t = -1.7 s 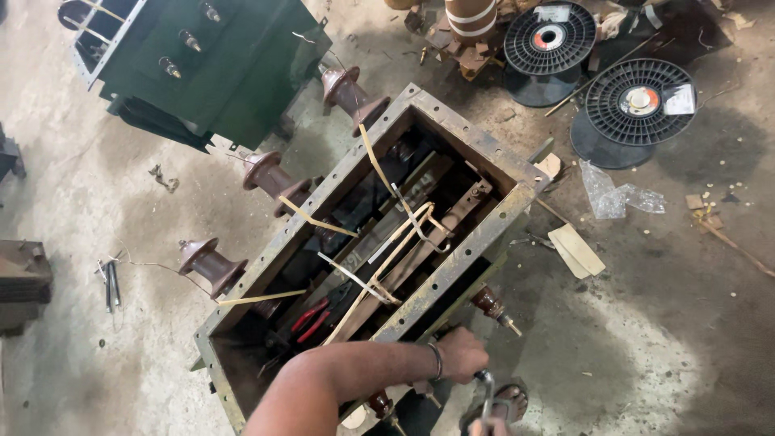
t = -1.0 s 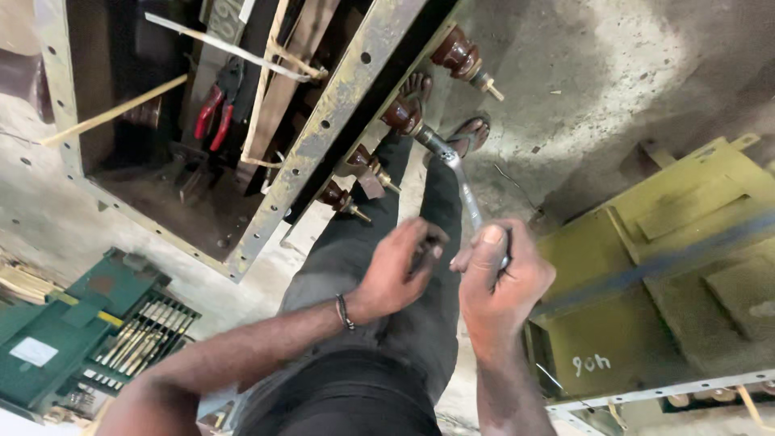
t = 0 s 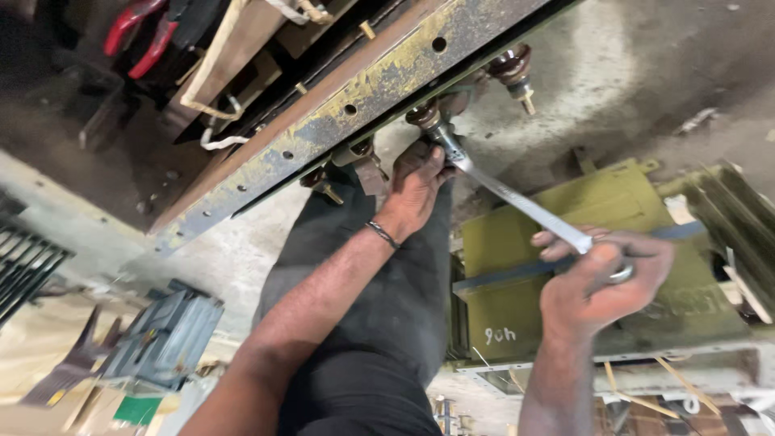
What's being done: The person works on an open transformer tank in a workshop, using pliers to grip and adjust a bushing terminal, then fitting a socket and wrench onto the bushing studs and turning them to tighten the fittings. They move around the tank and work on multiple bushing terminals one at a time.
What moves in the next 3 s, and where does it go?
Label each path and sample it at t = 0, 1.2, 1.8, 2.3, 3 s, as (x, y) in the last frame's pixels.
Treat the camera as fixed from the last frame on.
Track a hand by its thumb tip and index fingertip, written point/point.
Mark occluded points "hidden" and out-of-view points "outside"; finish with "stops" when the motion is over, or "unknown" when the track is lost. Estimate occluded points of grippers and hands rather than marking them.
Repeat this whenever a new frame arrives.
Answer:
silver offset ring wrench: (533, 211) (456, 139) (398, 160) (390, 196) (427, 172)
steel deep socket: (446, 140) (426, 142) (433, 152) (432, 147) (429, 140)
left hand: (440, 148)/(447, 142) (466, 230)/(473, 200) (423, 142)/(430, 134) (412, 141)/(428, 131) (452, 155)/(482, 146)
right hand: (611, 238)/(610, 243) (440, 154)/(444, 146) (391, 156)/(395, 136) (342, 227)/(351, 213) (436, 152)/(437, 139)

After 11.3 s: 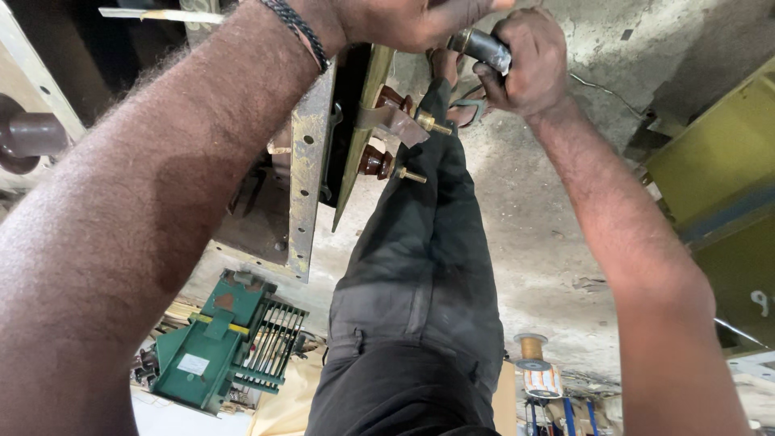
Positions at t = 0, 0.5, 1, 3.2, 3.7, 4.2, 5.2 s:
silver offset ring wrench: (499, 73) (499, 72) (478, 161) hidden (485, 89) (457, 127) (478, 160)
steel deep socket: (483, 47) (490, 51) (486, 39) hidden (478, 73) hidden hidden
right hand: (473, 52)/(501, 40) (482, 65)/(494, 26) (497, 25)/(483, 50) unknown

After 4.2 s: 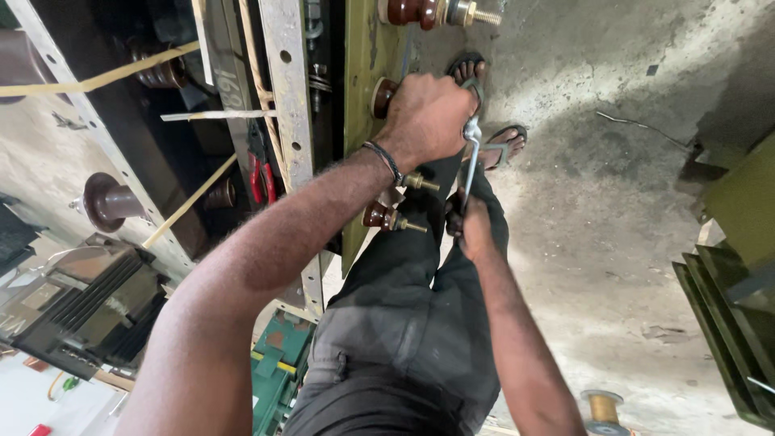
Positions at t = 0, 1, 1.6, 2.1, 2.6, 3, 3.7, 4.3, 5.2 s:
silver offset ring wrench: (469, 176) (462, 216) (493, 145) (487, 127) (481, 115) (469, 161) (466, 209) (465, 215) (484, 199)
left hand: (469, 136)/(455, 117) (458, 118)/(462, 110) (458, 82)/(470, 68) (455, 133)/(457, 102) (459, 118)/(450, 106) (459, 121)/(451, 105) (456, 115)/(459, 108) (460, 114)/(463, 113) (426, 144)/(440, 83)
right hand: (465, 188)/(452, 206) (458, 251)/(422, 259) (489, 145)/(485, 129) (477, 120)/(480, 93) (473, 110)/(484, 100) (446, 194)/(463, 189) (421, 269)/(463, 233) (417, 282)/(443, 246) (481, 137)/(478, 115)

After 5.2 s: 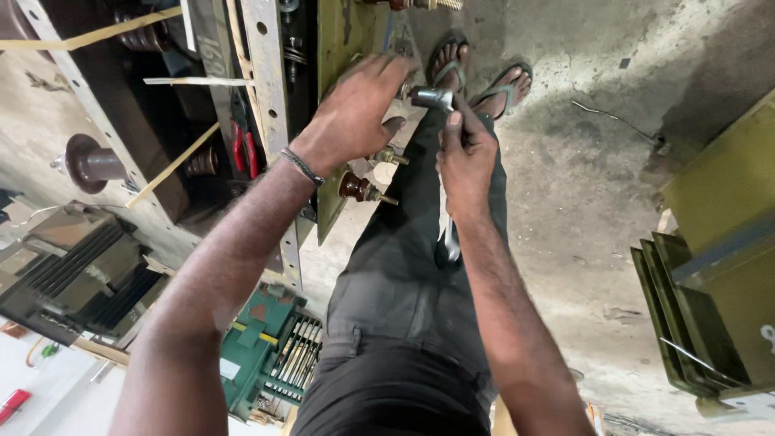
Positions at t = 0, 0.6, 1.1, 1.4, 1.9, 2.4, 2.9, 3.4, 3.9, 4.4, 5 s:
silver offset ring wrench: (452, 176) (456, 109) (449, 127) (445, 155) (437, 162) (430, 181) (431, 178) (453, 179) (494, 36) (490, 39) (459, 115)
steel deep socket: (430, 98) (432, 101) (429, 101) (431, 100) hidden hidden hidden (449, 101) (473, 13) (477, 19) (472, 23)
left hand: (399, 120)/(412, 62) (412, 111)/(417, 81) (418, 105)/(412, 97) (419, 103)/(419, 95) (424, 99)/(422, 92) (424, 97)/(420, 93) (427, 97)/(426, 90) (431, 104)/(438, 74) (453, 33)/outside (456, 25)/outside (454, 20)/(457, 2)
right hand: (451, 117)/(449, 95) (445, 107)/(448, 82) (446, 120)/(455, 101) (436, 155)/(439, 156) (406, 205)/(426, 194) (392, 235)/(413, 223) (404, 235)/(410, 225) (467, 108)/(468, 98) (480, 27)/outside (490, 41)/(489, 29) (433, 213)/(447, 181)

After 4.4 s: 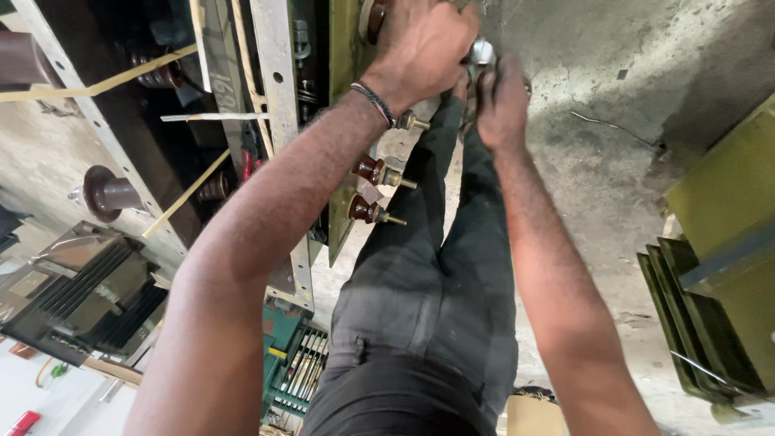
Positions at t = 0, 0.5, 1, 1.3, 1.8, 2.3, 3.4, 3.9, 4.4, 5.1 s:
silver offset ring wrench: (487, 67) (462, 149) (518, 6) (470, 123) (468, 130) (509, 31) outside (521, 35) (479, 139) (456, 124)
steel deep socket: (473, 51) (470, 53) (472, 54) (463, 63) (473, 56) (474, 61) (490, 57) (477, 65) (477, 67) (484, 65)
left hand: (455, 56)/(456, 30) (452, 51)/(454, 35) (454, 46)/(458, 39) (456, 63)/(453, 40) (455, 34)/(456, 31) (457, 33)/(452, 36) (474, 31)/(472, 29) (463, 40)/(462, 37) (461, 48)/(460, 45) (470, 46)/(470, 39)
right hand: (487, 69)/(485, 57) (441, 241)/(453, 211) outside (472, 129)/(461, 131) (461, 167)/(462, 173) outside outside outside (471, 147)/(437, 172) (431, 171)/(449, 141)

